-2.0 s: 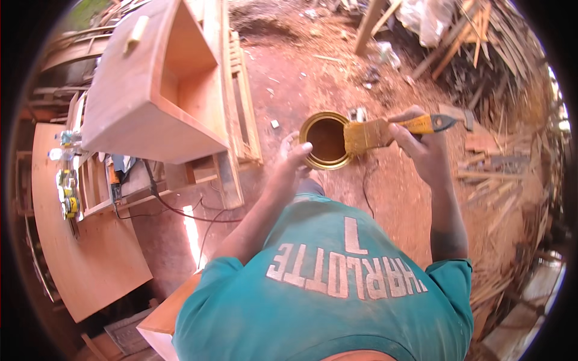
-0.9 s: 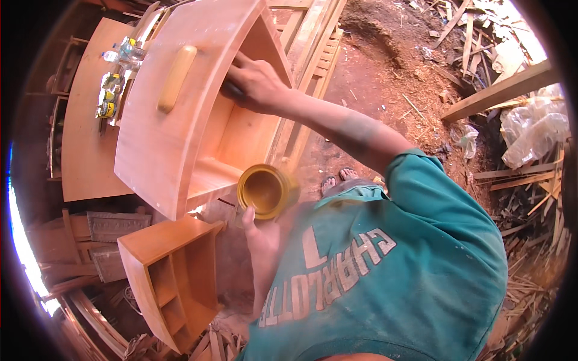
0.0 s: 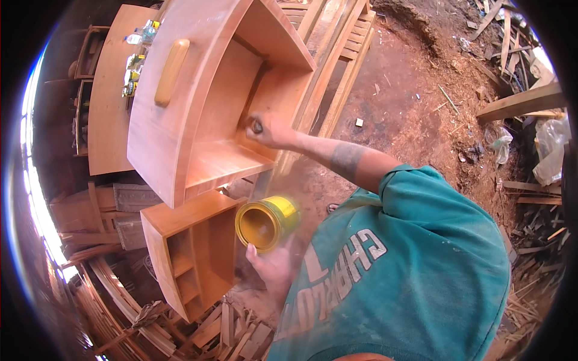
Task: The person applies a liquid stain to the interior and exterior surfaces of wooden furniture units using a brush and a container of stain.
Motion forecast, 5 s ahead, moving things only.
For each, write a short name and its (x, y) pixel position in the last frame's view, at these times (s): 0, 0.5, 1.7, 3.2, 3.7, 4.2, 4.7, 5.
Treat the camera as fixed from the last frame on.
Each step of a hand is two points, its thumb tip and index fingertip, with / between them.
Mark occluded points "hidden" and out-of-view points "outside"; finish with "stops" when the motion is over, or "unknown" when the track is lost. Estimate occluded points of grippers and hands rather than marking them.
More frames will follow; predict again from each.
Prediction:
yellow and green stain can: (266, 223) (260, 236) (263, 236) (260, 235) (259, 237) (260, 230) (264, 228) (266, 227)
yellow-handled paintbrush: (254, 125) (250, 134) (244, 127) (265, 86) (263, 145) (299, 71) (284, 76) (285, 93)
left hand: (247, 245)/(255, 219) (242, 258)/(252, 234) (248, 258)/(256, 234) (247, 257)/(252, 235) (247, 259)/(252, 237) (245, 251)/(252, 229) (251, 250)/(257, 227) (252, 248)/(259, 226)
right hand: (247, 125)/(251, 116) (247, 141)/(244, 134) (246, 132)/(243, 129) (257, 103)/(265, 93) (264, 149)/(260, 144) (297, 74)/(299, 79) (277, 88)/(293, 84) (280, 96)/(283, 96)

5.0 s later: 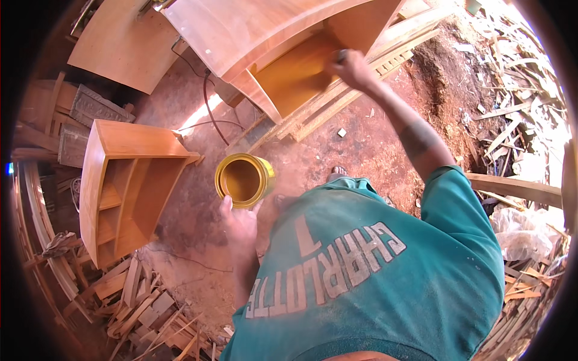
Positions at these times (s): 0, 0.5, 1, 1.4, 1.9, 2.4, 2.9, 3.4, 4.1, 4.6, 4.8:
yellow and green stain can: (244, 180) (257, 172) (286, 152) (315, 145) (313, 150) (260, 181) (223, 179) (220, 187) stops
yellow-handled paintbrush: (332, 65) (365, 57) (372, 100) (343, 137) (382, 127) (363, 22) (273, 42) (275, 21) (276, 18) (277, 17) (258, 25)
left hand: (222, 197)/(233, 177) (233, 185)/(243, 168) (263, 164)/(271, 150) (300, 151)/(296, 138) (297, 161)/(299, 146) (236, 186)/(252, 168) (200, 191)/(215, 166) (191, 197)/(215, 174) (200, 198)/(212, 176) (194, 195)/(217, 172) (188, 201)/(213, 176)
right hand: (329, 64)/(327, 66) (360, 58)/(355, 54) (384, 96)/(374, 96) (342, 142)/(337, 139) (390, 111)/(385, 120) (374, 32)/(359, 18) (275, 51)/(267, 32) (276, 36)/(255, 26) outside (272, 32)/(256, 21) (257, 35)/(243, 23)

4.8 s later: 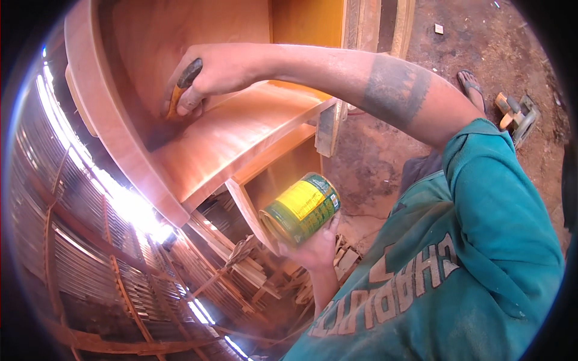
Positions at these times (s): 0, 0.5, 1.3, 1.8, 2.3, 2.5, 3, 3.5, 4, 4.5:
yellow-handled paintbrush: (176, 97) (268, 67) (193, 93) (201, 84) (236, 69) (236, 70) (194, 76) (240, 88) (294, 75) (301, 71)
left hand: (276, 237)/(294, 199) (283, 237)/(294, 202) (286, 253)/(295, 211) (285, 246)/(299, 205) (283, 252)/(291, 205) (285, 252)/(295, 206) (288, 246)/(298, 200) stops
right hand: (183, 110)/(169, 111) (269, 68)/(265, 64) (178, 102)/(190, 115) (189, 80)/(203, 92) (233, 58)/(243, 68) (231, 72)/(243, 72) (198, 77)/(209, 91) (232, 73)/(249, 84) (289, 57)/(296, 68) (292, 50)/(299, 60)

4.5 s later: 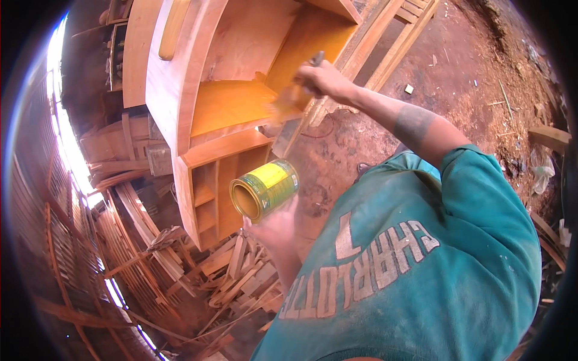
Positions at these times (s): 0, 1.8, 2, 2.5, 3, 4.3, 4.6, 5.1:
yellow and green stain can: (265, 190) (273, 190) (277, 187) (284, 192) (276, 190) (278, 185) (277, 184) (269, 183)
yellow-handled paintbrush: (296, 88) (266, 125) (269, 149) (258, 148) (263, 126) (319, 138) (365, 58) (372, 50)
left hand: (243, 217)/(257, 185) (255, 209)/(267, 184) (260, 208)/(272, 183) (266, 212)/(278, 189) (256, 211)/(272, 187) (259, 203)/(275, 179) (257, 203)/(273, 178) (247, 203)/(265, 177)
right hand: (297, 73)/(298, 81) (294, 132)/(271, 133) (297, 151)/(270, 160) (289, 146)/(255, 157) (288, 128)/(263, 125) (332, 145)/(316, 145) (370, 68)/(361, 61) (374, 49)/(373, 48)

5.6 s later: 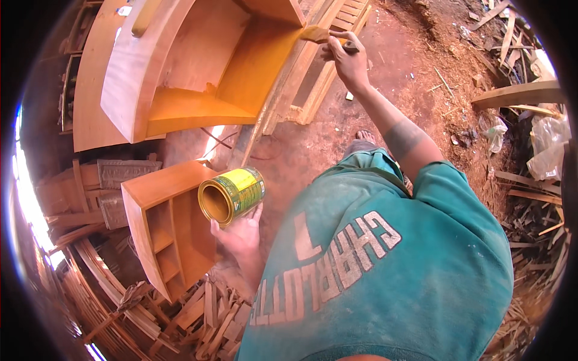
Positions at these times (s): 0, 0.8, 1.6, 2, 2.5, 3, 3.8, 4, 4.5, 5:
yellow and green stain can: (231, 195) (253, 177) (283, 140) (255, 164) (220, 207) (220, 205) (221, 209) (222, 210) stops
yellow-handled paintbrush: (329, 40) (292, 84) (306, 118) (300, 77) (187, 39) (189, 60) (238, 15) (211, 99) (261, 30) (225, 85)
left hand: (210, 219)/(224, 191) (233, 196)/(242, 173) (264, 160)/(266, 142) (234, 183)/(245, 160) (197, 232)/(209, 200) (197, 231)/(210, 198) (198, 238)/(209, 203) (197, 239)/(210, 203) (203, 238)/(210, 204) (205, 238)/(213, 203)
right hand: (331, 38)/(328, 35) (301, 84)/(292, 83) (301, 120)/(305, 113) (312, 64)/(303, 72) (185, 51)/(177, 40) (194, 78)/(182, 69) (233, 33)/(230, 24) (225, 106)/(210, 99) (253, 42)/(250, 29) (235, 96)/(224, 81)

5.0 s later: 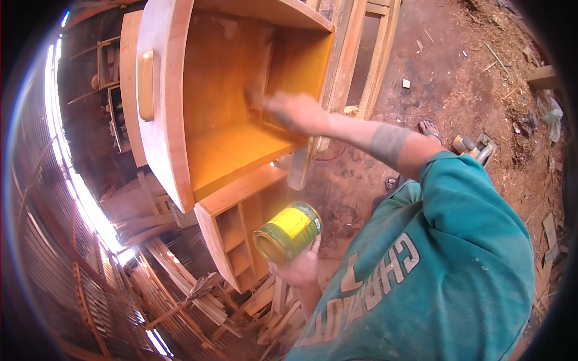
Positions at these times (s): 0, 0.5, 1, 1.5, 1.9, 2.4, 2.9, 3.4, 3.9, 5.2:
yellow and green stain can: (287, 233) (289, 231) (288, 229) (284, 226) (285, 228) (282, 230) (281, 230) (283, 231) (285, 227) (297, 220)
yellow-handled paintbrush: (269, 108) (280, 80) (292, 58) (266, 61) (259, 60) (242, 67) (213, 124) (217, 108) (254, 105) (184, 130)
left hand: (268, 262)/(275, 226) (270, 259)/(277, 225) (269, 258)/(277, 225) (259, 255)/(269, 223) (257, 261)/(267, 225) (261, 254)/(272, 224) (261, 260)/(271, 226) (260, 252)/(272, 223) (263, 248)/(277, 220) (271, 243)/(286, 210)
right hand: (283, 118)/(267, 105) (281, 85)/(273, 73) (280, 58)/(284, 50) (252, 68)/(258, 57) (250, 65)/(256, 52) (236, 68)/(237, 54) (221, 123)/(202, 115) (224, 118)/(213, 109) (253, 109)/(245, 103) (187, 147)/(190, 140)

